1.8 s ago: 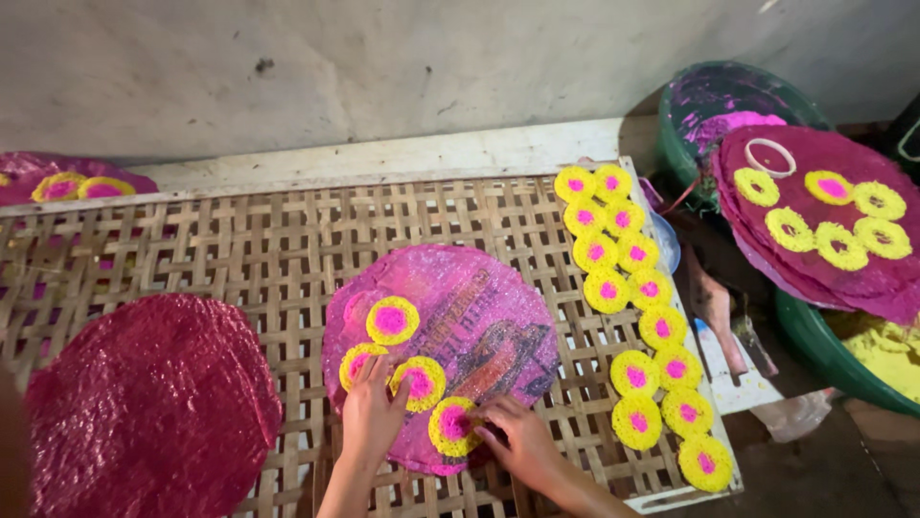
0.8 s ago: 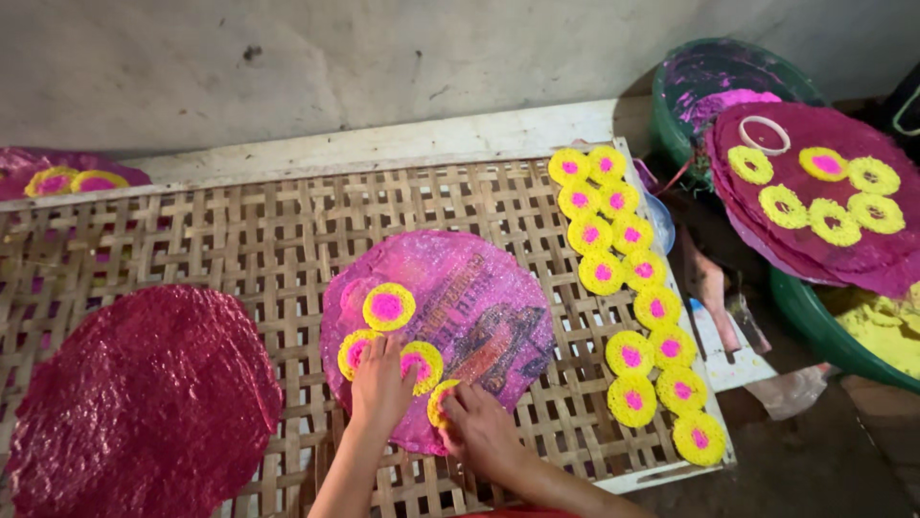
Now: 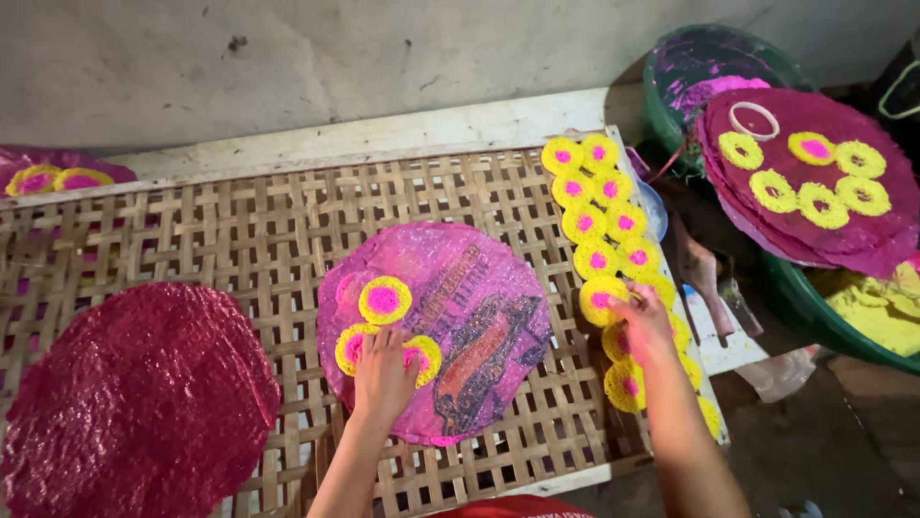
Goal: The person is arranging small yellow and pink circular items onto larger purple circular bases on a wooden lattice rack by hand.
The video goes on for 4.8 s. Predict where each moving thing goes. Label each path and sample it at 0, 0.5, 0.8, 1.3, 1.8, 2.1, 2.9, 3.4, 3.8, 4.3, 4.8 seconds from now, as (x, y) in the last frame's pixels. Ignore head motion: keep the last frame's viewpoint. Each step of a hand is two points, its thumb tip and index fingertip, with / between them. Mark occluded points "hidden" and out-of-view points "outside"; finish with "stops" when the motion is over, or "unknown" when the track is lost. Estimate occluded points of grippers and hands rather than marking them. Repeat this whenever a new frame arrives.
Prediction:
yellow cracker with pink center: (418, 360) (418, 360) (418, 360) (418, 360) (418, 360) (418, 360) (421, 363) (489, 390) (634, 410) (627, 410) hidden
yellow cracker with pink center: (384, 299) (384, 299) (384, 299) (384, 299) (384, 299) (384, 299) (384, 299) (384, 299) (384, 299) (384, 295) (541, 287)
yellow cracker with pink center: (356, 348) (356, 348) (356, 348) (356, 348) (356, 348) (356, 348) (356, 348) (356, 348) (356, 348) (356, 348) (388, 325)
left hand: (415, 360)/(409, 337) (415, 357)/(409, 331) (417, 359)/(410, 330) (420, 352)/(415, 323) (417, 359)/(416, 338) (410, 363)/(411, 339) (414, 363)/(411, 347) (492, 413)/(483, 380) (364, 309)/(335, 288) (385, 299)/(370, 281) (400, 330)/(377, 309)
right hand: (610, 299)/(622, 281) (639, 301)/(651, 289) (633, 336)/(638, 316) (637, 329)/(643, 307) (642, 386)/(659, 371) (640, 377)/(661, 360) (589, 361)/(596, 344) (514, 383)/(495, 372) (646, 410)/(646, 394) (618, 402)/(640, 381) (553, 288)/(550, 269)

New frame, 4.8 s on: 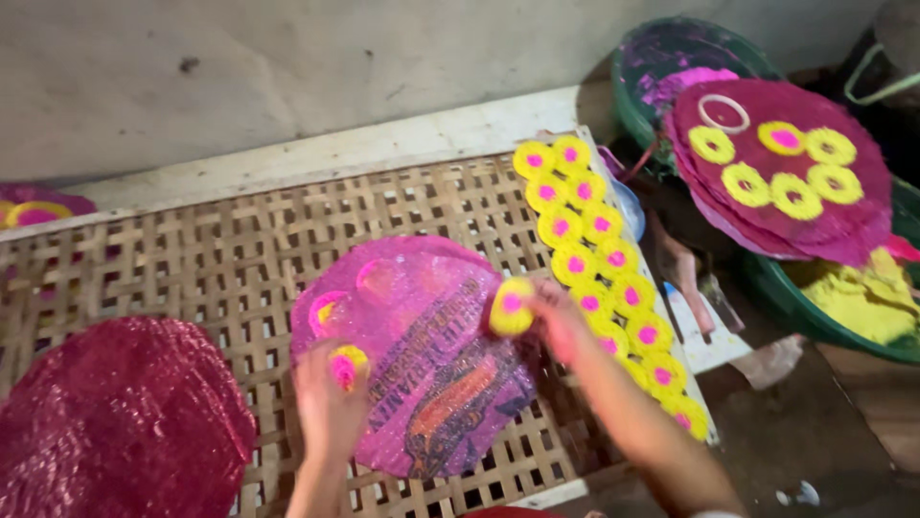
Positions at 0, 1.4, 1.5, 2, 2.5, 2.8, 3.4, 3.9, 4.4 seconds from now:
yellow cracker with pink center: (512, 305) (480, 159) stops
yellow cracker with pink center: (346, 368) (383, 321) (407, 300) (491, 207) (486, 196) stops
pink cracker with yellow center: hidden hidden hidden hidden hidden (428, 279) (404, 277) (509, 233) (525, 215)
pink cracker with yellow center: hidden hidden hidden hidden hidden (382, 277) (382, 277) (382, 277) (402, 272)
round purple printed sheet: (420, 357) (440, 343) (432, 345) (413, 363) (391, 375) (118, 419) (102, 441) stops
left hand: (369, 363)/(343, 343) (335, 341)/(340, 341) (324, 347)/(327, 344) (314, 381)/(289, 367) (268, 395)/(266, 395) outside outside (331, 314)/(326, 295) (399, 264)/(385, 249)
right hand: (526, 302)/(522, 283) (389, 325)/(388, 312) (423, 303)/(419, 292) (505, 207)/(505, 191) (502, 176)/(504, 162) (436, 252)/(430, 237) (416, 282)/(417, 275) (520, 228)/(526, 221) (526, 213)/(532, 196)

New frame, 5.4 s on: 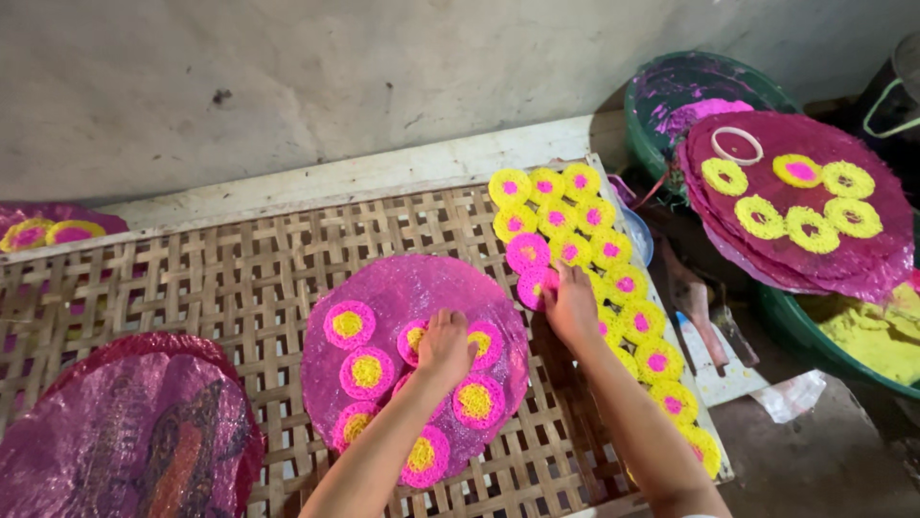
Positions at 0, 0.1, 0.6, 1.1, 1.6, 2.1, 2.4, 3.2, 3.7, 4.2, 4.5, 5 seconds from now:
pink cracker with yellow center: (480, 344) (478, 344) (541, 339) (551, 327) (546, 323) stops
pink cracker with yellow center: (415, 341) (415, 341) (415, 341) (426, 342) (522, 373) (559, 368) stops
pink cracker with yellow center: (477, 401) (477, 401) (477, 401) (477, 401) (477, 401) (478, 404) (512, 433) (572, 402) (572, 393) (572, 393) (574, 405) (583, 421)
pink cracker with yellow center: (418, 395) (418, 395) (418, 395) (418, 395) (418, 395) (418, 395) (418, 395) (419, 390) (523, 439) (594, 444) (601, 468) (601, 468)
pink cracker with yellow center: (348, 324) (348, 324) (348, 324) (348, 324) (348, 324) (348, 324) (348, 324) (348, 324) (348, 324) (348, 324) (348, 324) (376, 321)
round pink plastic sheet: (415, 363) (415, 363) (415, 363) (415, 363) (415, 363) (415, 363) (415, 363) (415, 363) (415, 363) (415, 363) (415, 363) (433, 370)
left hand: (472, 346)/(462, 321) (472, 346)/(465, 324) (447, 352)/(435, 325) (419, 343)/(407, 326) (477, 400)/(468, 372) (468, 408)/(459, 382) (517, 452)/(502, 426) (407, 386)/(402, 370) (489, 445)/(478, 413) (384, 392)/(374, 376) (319, 353)/(296, 334) (346, 340)/(339, 323)
right hand: (546, 289)/(558, 263) (548, 296)/(560, 271) (548, 341)/(542, 327) (553, 329)/(569, 303) (530, 367)/(522, 355) (563, 372)/(572, 348) (531, 416)/(507, 412) (580, 406)/(594, 382) (536, 443)/(527, 428) (600, 443)/(614, 423) (555, 415)/(567, 392) (358, 336)/(380, 308)

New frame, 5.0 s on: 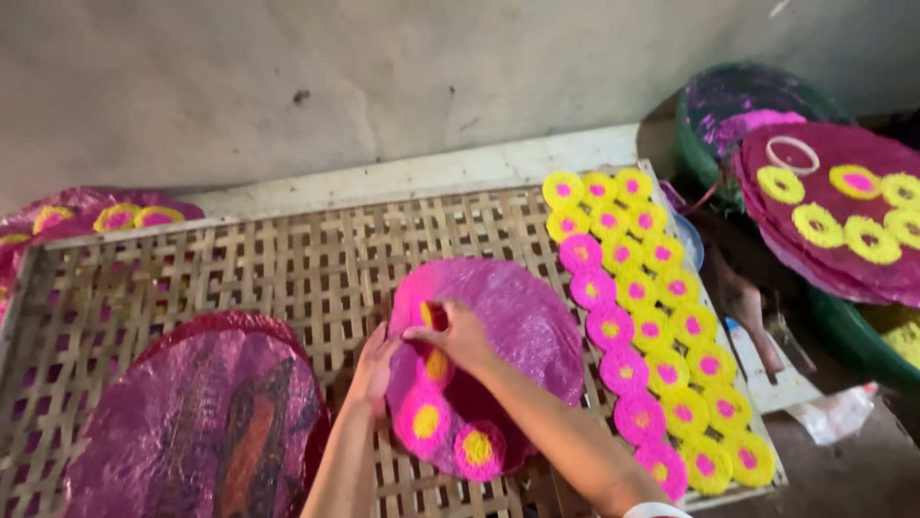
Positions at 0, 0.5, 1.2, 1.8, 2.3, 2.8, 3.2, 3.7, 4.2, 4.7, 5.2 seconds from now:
pink cracker with yellow center: (428, 315) (523, 207) (519, 189) stops
pink cracker with yellow center: (436, 366) (436, 366) (436, 366) (412, 300) (528, 226) (521, 217) stops
pink cracker with yellow center: (425, 420) (425, 420) (425, 420) (425, 420) (425, 420) (425, 420) (449, 324) (532, 256) (534, 247) stops
pink cracker with yellow center: (479, 449) (479, 449) (479, 449) (479, 449) (479, 449) (479, 449) (479, 449) (479, 449) (433, 378) (543, 291) (539, 272)
round pink plastic sheet: (486, 364) (422, 325) (412, 331) (420, 308) (416, 322) (411, 313) (407, 311) (396, 319) (405, 305) (378, 347) (175, 433)
left hand: (398, 334)/(389, 318) (329, 338)/(315, 335) (337, 383)/(332, 383) (335, 351)/(342, 334) (343, 387)/(338, 373) (349, 376)/(356, 367) (347, 378)/(352, 369) (365, 411)/(357, 397) (402, 379)/(393, 360) (302, 408)/(301, 401) outside
right hand: (411, 330)/(432, 303) (520, 212)/(518, 214) (509, 198)/(514, 183) (433, 295)/(430, 292) (532, 223)/(541, 208) (435, 303)/(437, 295) (461, 319)/(457, 309) (535, 251)/(540, 232) (455, 369)/(449, 355) (544, 291)/(549, 272) (548, 268)/(551, 242)

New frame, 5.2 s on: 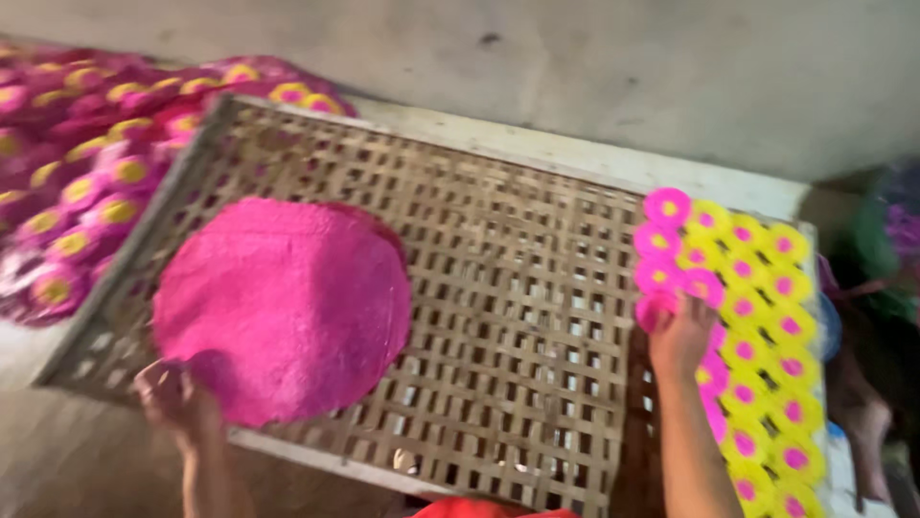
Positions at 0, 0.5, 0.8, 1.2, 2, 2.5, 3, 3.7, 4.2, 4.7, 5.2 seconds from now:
round pink plastic sheet: (280, 311) (299, 318) (313, 324) (351, 319) (53, 210) outside outside outside stops
purple sheet with pink crackers: hidden hidden (123, 219) (123, 219) (123, 219) (123, 219) (123, 219) (107, 221) (92, 180) outside outside
left hand: (187, 367)/(180, 367) (223, 369)/(179, 353) (222, 386)/(179, 363) (130, 491)/(102, 479) outside outside outside outside outside outside outside
right hand: (662, 311)/(679, 287) (411, 327)/(438, 297) (385, 327)/(411, 301) (394, 300)/(402, 283) (41, 152)/(35, 123) outside outside outside outside outside (21, 167)/(26, 165)

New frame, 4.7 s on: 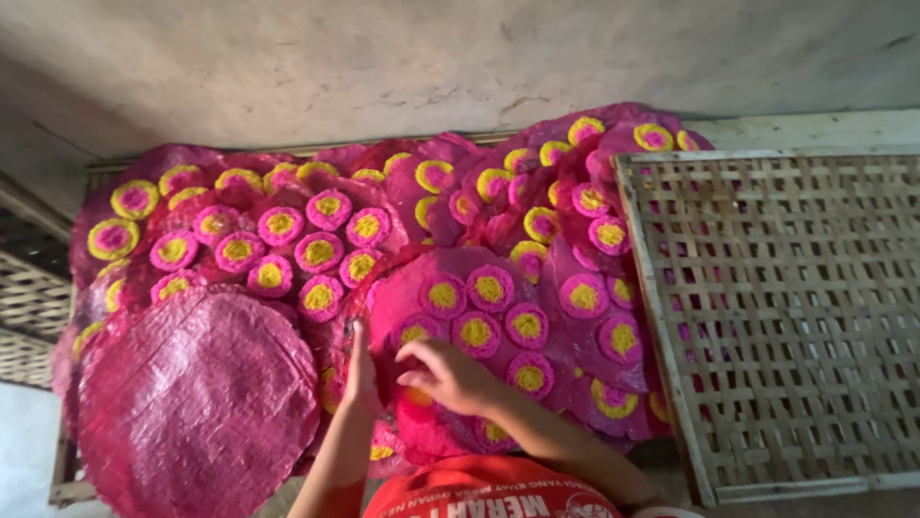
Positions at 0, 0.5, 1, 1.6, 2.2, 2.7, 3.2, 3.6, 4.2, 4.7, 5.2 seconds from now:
purple sheet with pink crackers: (467, 338) (473, 360) (778, 298) (729, 277) (729, 277) (729, 277) (729, 277) (729, 277) (729, 277) (729, 277) hidden
red sheet with pink crackers: (404, 339) (404, 339) (404, 339) (404, 339) (404, 339) (421, 348) (405, 361) (411, 356) (364, 287) (592, 257) (783, 304)
left hand: (402, 334)/(406, 321) (401, 363)/(394, 346) (631, 278)/(633, 254) (543, 282)/(538, 259) (397, 399)/(349, 384) (397, 407)/(381, 408) (367, 428)/(342, 419) (386, 432)/(350, 401) (301, 349)/(286, 306) (499, 251)/(502, 230) (694, 297)/(685, 266)
right hand: (414, 371)/(415, 354) (550, 318)/(553, 314) (849, 310)/(857, 314) (634, 379)/(653, 342) (464, 273)/(452, 248) (467, 260)/(454, 243) (439, 275)/(432, 253) (451, 275)/(445, 251) (443, 230)/(464, 227) (701, 213)/(714, 195) (860, 305)/(886, 299)

